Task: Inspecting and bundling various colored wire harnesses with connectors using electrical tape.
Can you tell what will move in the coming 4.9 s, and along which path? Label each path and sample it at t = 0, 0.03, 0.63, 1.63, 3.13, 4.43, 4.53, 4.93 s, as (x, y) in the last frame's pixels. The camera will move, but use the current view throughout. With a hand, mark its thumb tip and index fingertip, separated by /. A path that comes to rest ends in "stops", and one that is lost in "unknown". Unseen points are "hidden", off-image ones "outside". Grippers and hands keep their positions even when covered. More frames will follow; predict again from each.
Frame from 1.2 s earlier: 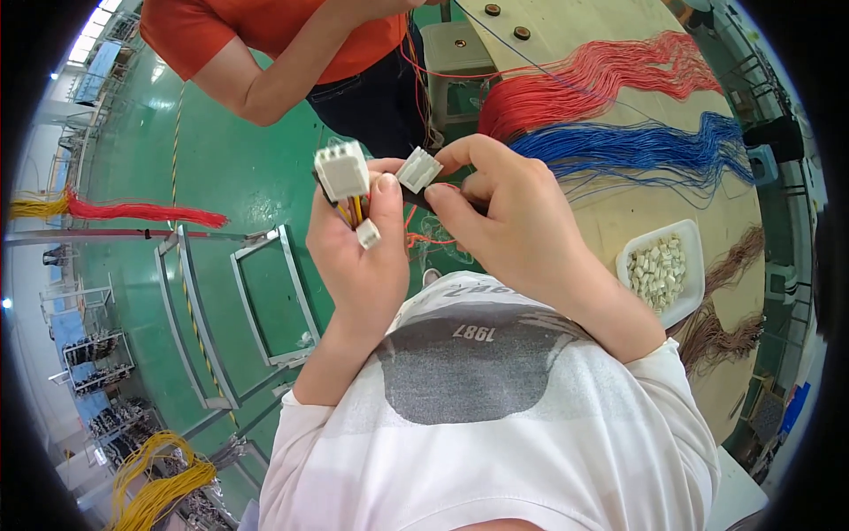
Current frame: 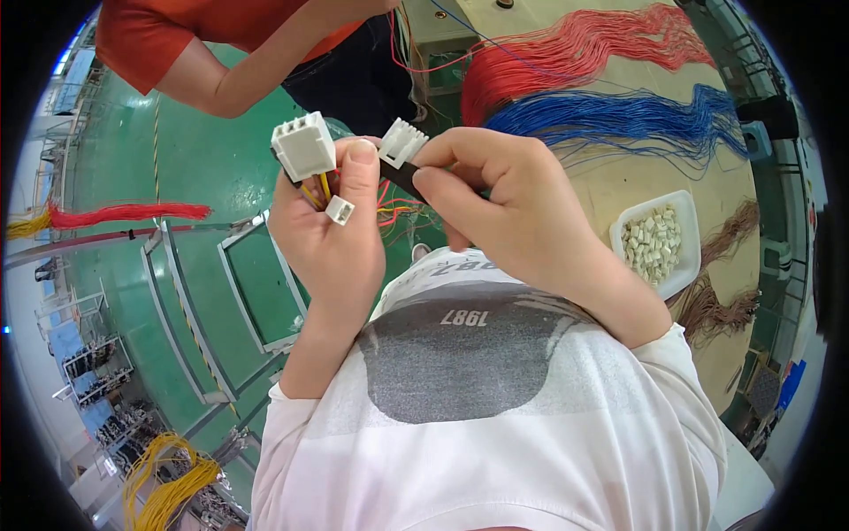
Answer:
multicolored wire harness with white connectors: (318, 183) (321, 182) (331, 179) (330, 183) (349, 167) (380, 158) (371, 159) (403, 160)
black electrical tape roll: (478, 194) (481, 191) (491, 184) (469, 204) hidden (456, 197) (457, 187) (485, 186)
left hand: (359, 145)/(365, 153) (361, 145)/(366, 152) (378, 141)/(380, 161) (384, 149)/(387, 162) (391, 133)/(378, 156) (401, 144)/(429, 166) (392, 144)/(416, 161) (417, 138)/(459, 183)
right hand: (437, 183)/(434, 184) (437, 180)/(434, 181) (442, 175)/(447, 182) (452, 164)/(445, 175) (451, 192)/(451, 186) (450, 155)/(454, 164) (450, 152)/(457, 157) (443, 143)/(451, 141)

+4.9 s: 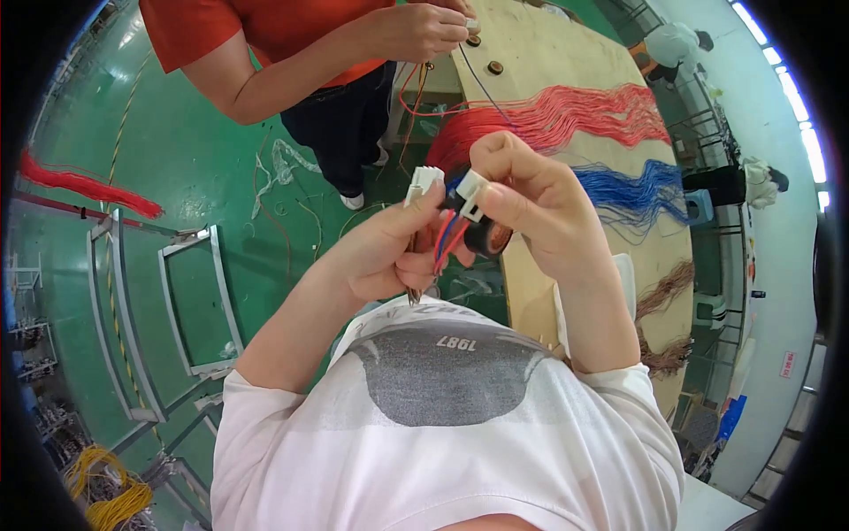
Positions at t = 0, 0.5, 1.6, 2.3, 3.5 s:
multicolored wire harness with white connectors: (424, 202) (393, 228) (398, 223) (369, 221) (348, 270)
black electrical tape roll: (487, 236) (469, 254) (450, 226) (418, 214) (426, 270)
left hand: (433, 183)/(462, 231) (465, 237)/(447, 216) (439, 220)/(451, 247) (441, 254)/(453, 201) (454, 338)/(444, 197)
right hand: (483, 195)/(478, 194) (482, 229)/(480, 211) (479, 277)/(475, 240) (488, 295)/(480, 252) (493, 243)/(474, 234)

